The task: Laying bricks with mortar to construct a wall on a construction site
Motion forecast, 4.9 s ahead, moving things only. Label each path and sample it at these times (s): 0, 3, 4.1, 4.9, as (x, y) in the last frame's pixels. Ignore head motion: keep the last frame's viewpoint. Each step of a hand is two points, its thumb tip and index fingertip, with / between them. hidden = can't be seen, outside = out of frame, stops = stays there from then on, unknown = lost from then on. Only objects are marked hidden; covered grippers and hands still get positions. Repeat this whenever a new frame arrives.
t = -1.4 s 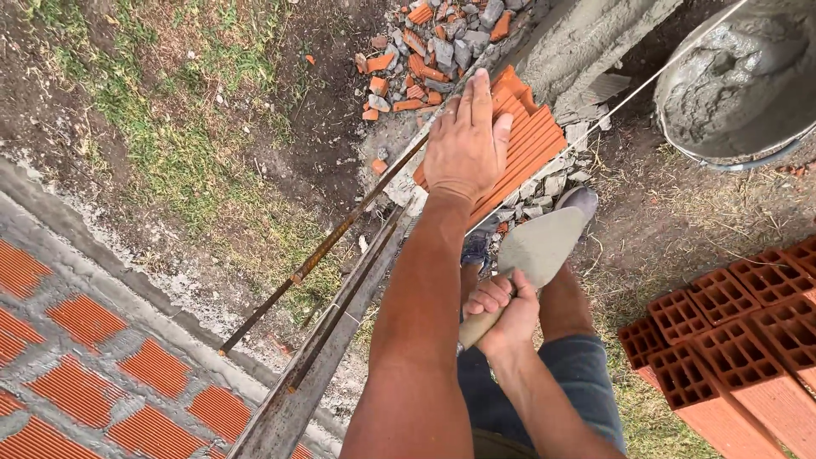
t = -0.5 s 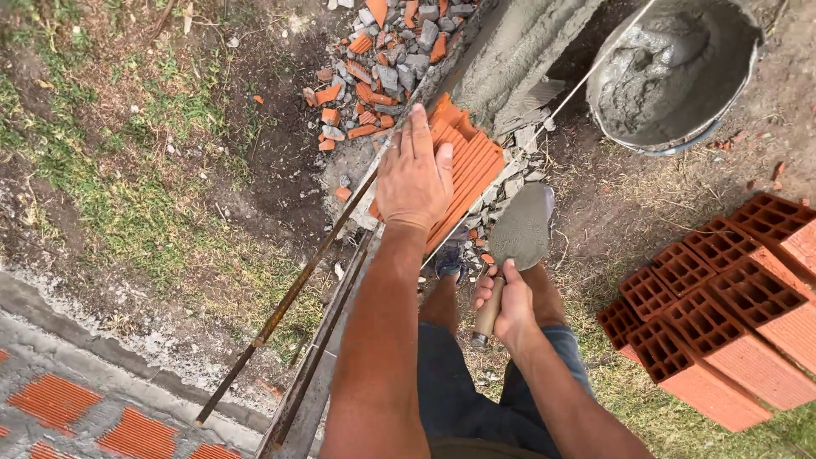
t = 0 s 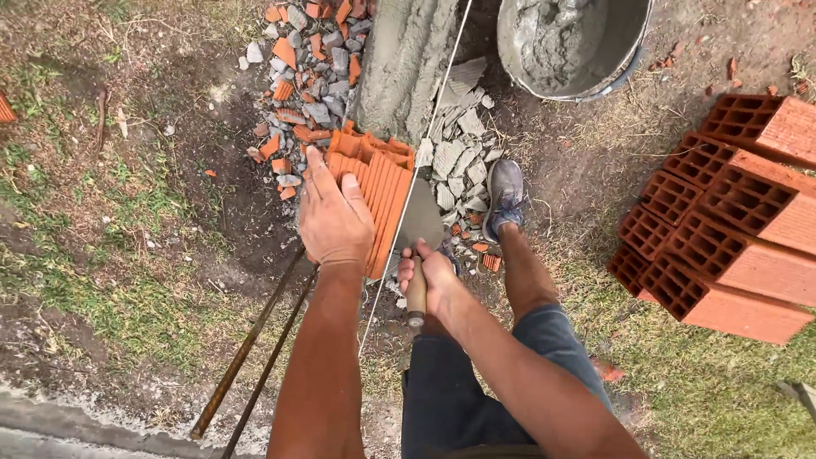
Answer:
steel trowel with wooden handle: (418, 242) (552, 78) stops
long ribbed orange hollow brick: (768, 210) (768, 210) outside outside
left hand: (347, 175)/(308, 146) (678, 173)/(646, 164) outside outside/(753, 44)
right hand: (419, 242)/(406, 252) outside outside unknown

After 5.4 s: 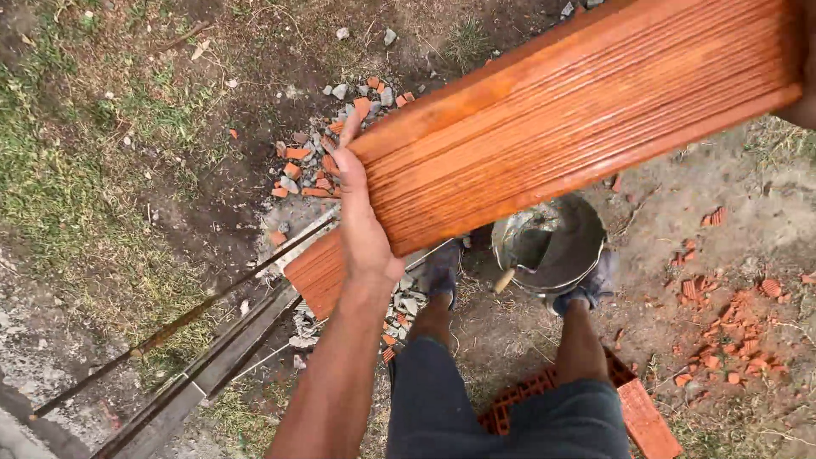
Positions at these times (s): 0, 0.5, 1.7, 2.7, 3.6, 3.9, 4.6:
long ribbed orange hollow brick: (574, 121) (493, 163) (490, 166) (488, 168) (496, 169) (500, 167) (500, 186)
left hand: (335, 152)/(359, 117) (368, 181)/(367, 174) (386, 198)/(378, 195) (448, 220)/(417, 149) (456, 247)/(433, 159) (456, 247)/(433, 159) (463, 248)/(445, 156)
right hand: outside (573, 62)/(557, 63) (553, 84)/(539, 87) (546, 91)/(534, 87) (543, 91)/(543, 90) unknown

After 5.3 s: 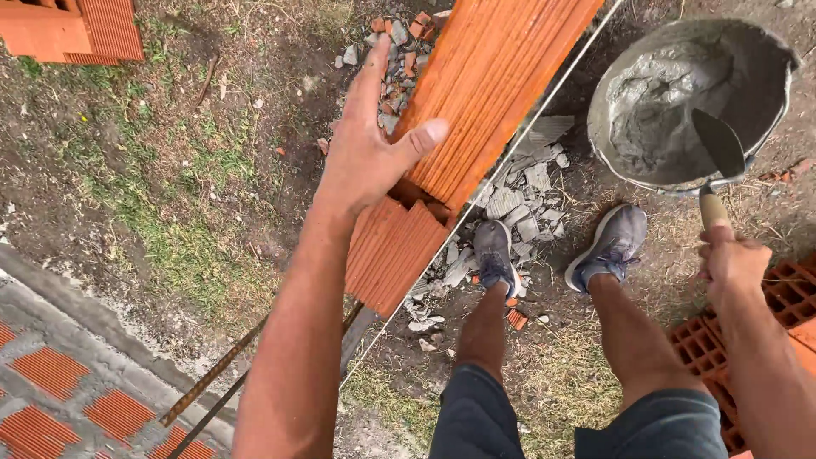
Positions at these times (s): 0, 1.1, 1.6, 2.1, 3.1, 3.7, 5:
steel trowel with wooden handle: (718, 166) outside outside outside outside outside outside
long ribbed orange hollow brick: (491, 89) (491, 89) (517, 10) (518, 13) (514, 1) (493, 21) (506, 27)
left hand: (441, 125)/(378, 34) (485, 60)/(403, 20) (487, 60)/(426, 54) (495, 68)/(429, 58) outside outside outside
right hand: (714, 228)/(706, 236) outside outside outside outside outside outside

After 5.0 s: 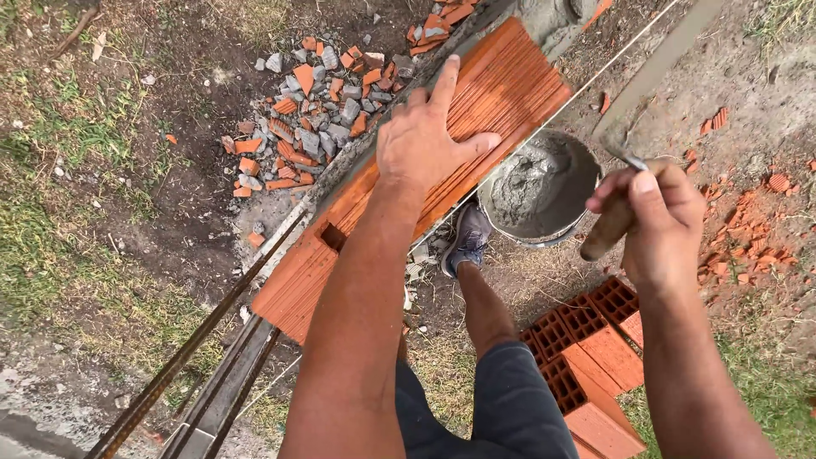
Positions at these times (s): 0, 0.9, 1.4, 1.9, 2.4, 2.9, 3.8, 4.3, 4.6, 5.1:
steel trowel with wooden handle: (631, 115) (413, 261) (448, 228) (466, 212) (546, 159) (642, 233) (406, 258) (529, 265) (578, 212) (687, 94)
left hand: (502, 132)/(453, 52) (500, 127)/(452, 46) (499, 128)/(452, 47) (497, 130)/(455, 50) (501, 128)/(461, 49) (496, 132)/(451, 54) (498, 132)/(454, 55) (449, 167)/(416, 90) (445, 186)/(408, 107) (488, 137)/(430, 63)
right hand: (634, 172)/(618, 186) (415, 270)/(398, 269) (447, 240)/(429, 237) (459, 225)/(443, 220) (550, 194)/(528, 178) (577, 248)/(580, 250) (418, 271)/(401, 270) (531, 303)/(517, 305) unknown

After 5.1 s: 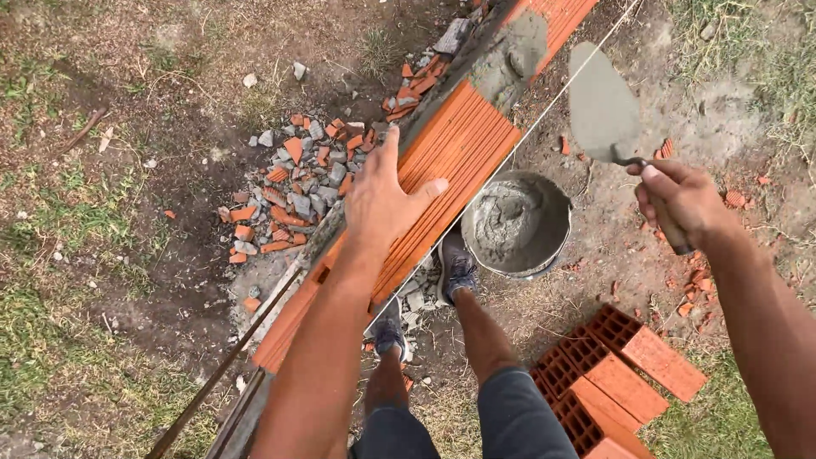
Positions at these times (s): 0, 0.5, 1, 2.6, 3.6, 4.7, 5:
steel trowel with wooden handle: (612, 130) (535, 82) (518, 94) (688, 404) (672, 183) (540, 77) (519, 100)
left hand: (446, 178)/(390, 124) (488, 134)/(435, 105) (486, 135)/(436, 120) outside (461, 223)/(405, 191) (458, 169)/(399, 159) (457, 166)/(398, 160)
right hand: (647, 173)/(632, 171) (584, 121)/(573, 116) (560, 136)/(552, 127) (689, 436)/(684, 426) (705, 228)/(682, 231) (576, 134)/(567, 134) (562, 147)/(556, 151)

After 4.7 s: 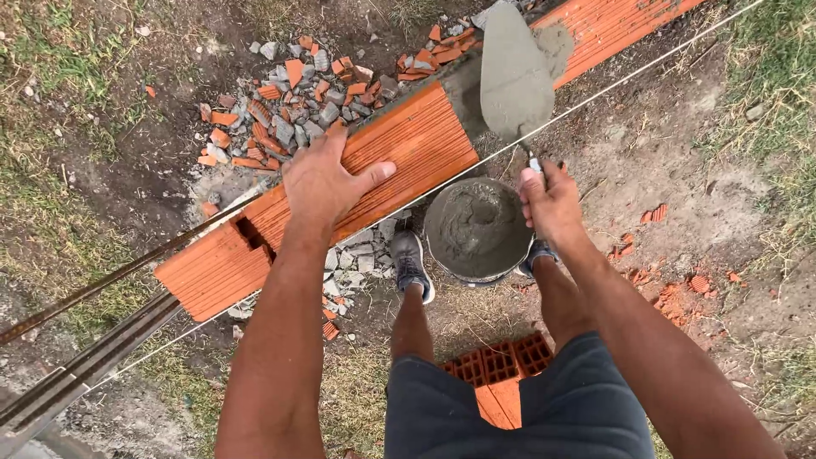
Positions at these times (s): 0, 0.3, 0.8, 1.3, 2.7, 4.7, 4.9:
steel trowel with wooden handle: (520, 102) (493, 117) (615, 141) hidden (253, 151) (341, 69) (288, 126)
left hand: (391, 167)/(345, 133) (391, 164)/(344, 133) (395, 167)/(349, 135) (331, 169)/(319, 136) (322, 191)/(309, 159) (194, 304)/(194, 277) (221, 305)/(199, 262)
right hand: (530, 174)/(526, 170) (513, 181)/(509, 182) (621, 197)/(614, 194) outside (272, 138)/(290, 125) (362, 80)/(364, 68) (294, 79)/(310, 74)

